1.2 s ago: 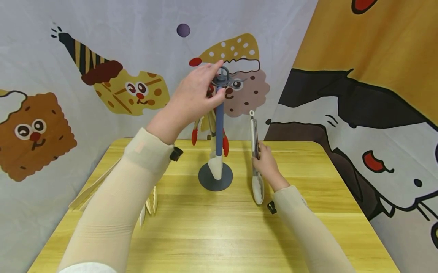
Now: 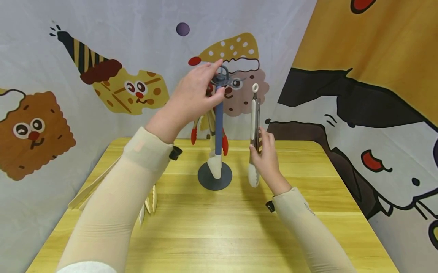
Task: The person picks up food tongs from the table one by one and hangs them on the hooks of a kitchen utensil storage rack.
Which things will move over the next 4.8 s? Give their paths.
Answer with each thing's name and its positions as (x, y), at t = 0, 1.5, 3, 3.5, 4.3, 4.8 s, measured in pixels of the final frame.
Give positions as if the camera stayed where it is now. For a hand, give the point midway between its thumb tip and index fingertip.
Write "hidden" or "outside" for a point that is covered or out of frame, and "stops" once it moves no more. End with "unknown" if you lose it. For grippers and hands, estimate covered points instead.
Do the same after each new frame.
white-handled steel tongs with ring: (255, 136) (250, 128) (242, 131) (240, 130) (238, 130) (235, 130)
right hand: (255, 136) (251, 134) (244, 137) (243, 136) (240, 136) (238, 136)

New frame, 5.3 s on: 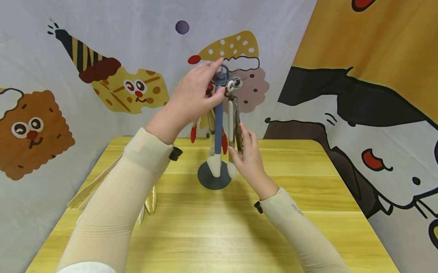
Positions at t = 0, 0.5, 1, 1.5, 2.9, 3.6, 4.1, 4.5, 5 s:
cream-yellow tongs with ring: (151, 198) (151, 198) (151, 198) (151, 198) (151, 198) (151, 198) (151, 198) (151, 198) (150, 186)
left hand: (226, 73) (226, 73) (225, 73) (225, 71) (171, 115) (159, 158) (158, 168) (157, 171) (155, 172)
right hand: (236, 135) (233, 138) (236, 140) (242, 138) (258, 128) (259, 83) (234, 67) (221, 62) (217, 69)

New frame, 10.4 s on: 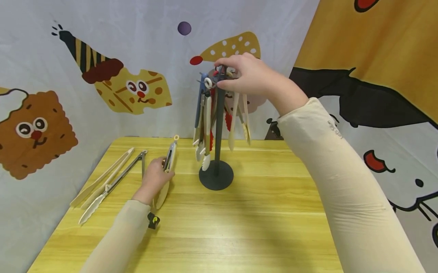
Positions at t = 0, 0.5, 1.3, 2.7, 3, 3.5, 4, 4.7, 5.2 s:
cream-yellow tongs with ring: (168, 171) (170, 164) (174, 156) (179, 146) (180, 142) (183, 135) (184, 127) (189, 119) (189, 116)
left hand: (169, 164) (170, 160) (174, 155) (179, 145) (180, 142) (183, 136) (184, 129) (188, 119) (190, 116)

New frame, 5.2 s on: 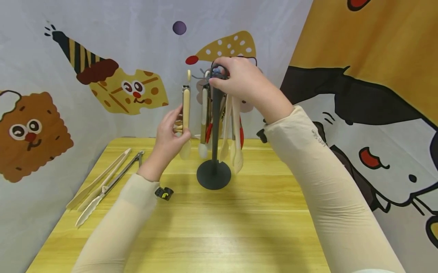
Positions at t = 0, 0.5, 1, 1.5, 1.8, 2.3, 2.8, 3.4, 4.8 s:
cream-yellow tongs with ring: (185, 116) (188, 116) (193, 115) (197, 116) (198, 116) (200, 116) (203, 116) stops
left hand: (186, 116) (188, 115) (193, 117) (197, 118) (198, 118) (200, 117) (203, 118) (187, 123) (136, 172)

